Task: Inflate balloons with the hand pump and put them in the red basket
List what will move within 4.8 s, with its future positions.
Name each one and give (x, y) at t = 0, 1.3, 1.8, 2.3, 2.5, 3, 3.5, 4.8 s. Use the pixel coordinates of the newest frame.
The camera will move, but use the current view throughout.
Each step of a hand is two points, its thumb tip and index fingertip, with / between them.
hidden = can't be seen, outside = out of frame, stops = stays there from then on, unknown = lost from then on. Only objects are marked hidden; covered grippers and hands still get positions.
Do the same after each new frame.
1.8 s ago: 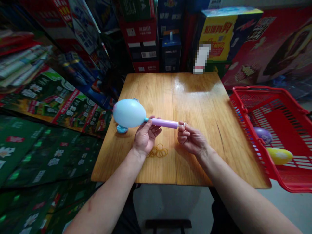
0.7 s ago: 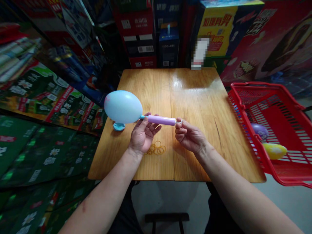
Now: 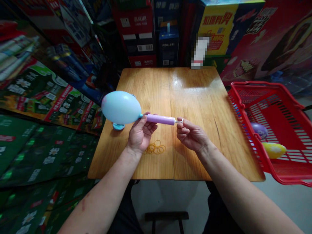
light blue balloon: (121, 108) (104, 106) (108, 102) (112, 105) (115, 111) (111, 108) (104, 108) (115, 110)
purple hand pump: (160, 120) (148, 114) (150, 116) (154, 118) (157, 119) (155, 117) (148, 115) (159, 125)
left hand: (144, 115)/(147, 113) (136, 112)/(139, 109) (136, 112)/(140, 110) (138, 114)/(141, 111) (141, 115)/(144, 112) (140, 114)/(143, 111) (137, 113)/(140, 110) (144, 119)/(147, 117)
right hand: (182, 121)/(180, 119) (187, 117)/(187, 116) (186, 119)/(185, 118) (185, 120)/(184, 118) (183, 120)/(182, 119) (186, 119)/(185, 118) (187, 119)/(185, 118) (170, 126)/(171, 130)

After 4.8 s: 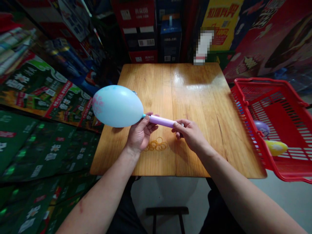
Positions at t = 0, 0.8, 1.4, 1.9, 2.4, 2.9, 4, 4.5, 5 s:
light blue balloon: (117, 106) (63, 107) (64, 115) (53, 227) outside hidden outside outside outside
purple hand pump: (162, 122) (155, 110) (149, 113) (148, 117) stops
left hand: (147, 115)/(149, 113) (103, 111)/(106, 110) (102, 123)/(106, 122) (113, 227)/(116, 229) outside outside outside outside outside
right hand: (172, 122)/(173, 127) (156, 116)/(159, 115) (157, 127)/(161, 123) outside outside unknown

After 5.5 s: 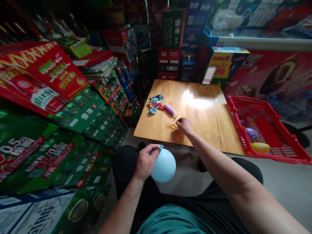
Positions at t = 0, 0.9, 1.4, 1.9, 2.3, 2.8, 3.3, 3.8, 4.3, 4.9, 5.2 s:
light blue balloon: (163, 166) (172, 161) (169, 160) (169, 157) (167, 164) (168, 163) (167, 165) (166, 167) (163, 168) (164, 168) (167, 171)
yellow rubber band: (175, 123) (178, 146) (172, 149) (175, 149) (173, 149) (171, 149) (173, 154) (177, 154) (177, 155) (177, 152) (177, 150)
left hand: (161, 149)/(162, 147) (176, 149)/(175, 147) (175, 148)/(169, 142) (176, 154)/(176, 151) (177, 153)/(177, 152) (175, 150)/(171, 147) (169, 150)/(167, 148) (180, 158)/(179, 152) (177, 157)/(179, 155) (175, 152)/(176, 151) (176, 153)/(172, 151)
right hand: (178, 123)/(176, 124) (178, 144)/(180, 146) (175, 149)/(177, 151) (176, 149)/(181, 152) (175, 149)/(179, 153) (172, 150)/(174, 154) (176, 157)/(181, 159) (176, 152)/(179, 155) (175, 151)/(178, 154) (173, 151)/(172, 155) (180, 149)/(182, 156)

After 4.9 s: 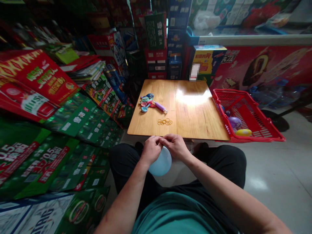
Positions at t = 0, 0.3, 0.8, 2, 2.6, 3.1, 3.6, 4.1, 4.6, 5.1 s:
light blue balloon: (160, 162) (163, 164) (160, 167) (225, 124) (222, 118) (222, 118) (222, 118) (222, 118) hidden hidden
left hand: (164, 142)/(165, 140) (163, 141)/(161, 140) (176, 139)/(174, 140) (249, 114)/(246, 108) (242, 114)/(238, 107) (211, 126)/(211, 121) (142, 143)/(141, 138) (137, 147)/(135, 143) (149, 110)/(149, 110) (149, 104)/(149, 104)
right hand: (161, 139)/(161, 144) (167, 137)/(169, 143) (175, 142)/(174, 144) (257, 119)/(258, 120) (251, 120)/(252, 120) (232, 134)/(228, 134) (219, 141)/(218, 143) (216, 141)/(215, 144) (194, 125)/(193, 127) (163, 108)/(164, 106)

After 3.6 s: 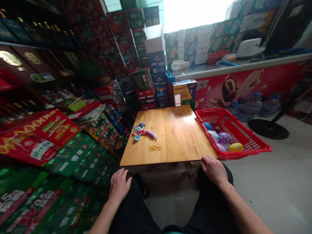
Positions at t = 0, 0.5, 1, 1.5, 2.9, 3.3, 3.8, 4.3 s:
purple hand pump: (151, 134) (151, 134) (151, 134) (150, 133) (170, 128) stops
light blue balloon: (136, 138) (136, 138) (136, 138) hidden (161, 135) stops
left hand: (130, 174)/(130, 168) (126, 179)/(125, 174) (138, 139)/(139, 139) (140, 133)/(140, 133) (159, 131)/(159, 132) (158, 131)/(158, 132) (154, 130)/(153, 131) (163, 132)/(164, 137)
right hand: (203, 160)/(203, 163) (200, 161)/(201, 164) (178, 147)/(178, 149) (152, 135)/(153, 133) (165, 131)/(167, 132) (165, 133)/(167, 133) (166, 133)/(169, 133) (162, 133)/(166, 134)

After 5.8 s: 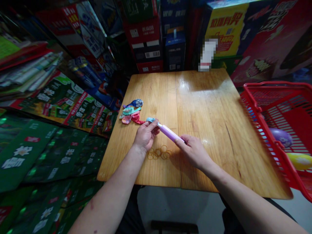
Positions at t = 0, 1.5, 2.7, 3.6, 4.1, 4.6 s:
purple hand pump: (170, 134) (170, 134) (173, 132) (170, 126) (162, 121) (159, 120)
light blue balloon: (151, 121) (149, 117) (153, 120) (143, 120) (134, 117) (130, 115)
left hand: (158, 121)/(156, 121) (155, 122)/(153, 119) (160, 128)/(161, 124) (155, 124)/(156, 120) (148, 119)/(147, 115) (145, 116)/(145, 115)
right hand: (175, 139)/(181, 149) (175, 140)/(179, 148) (177, 138)/(177, 136) (191, 126)/(189, 128) (197, 122)/(194, 127) (197, 122)/(193, 126)

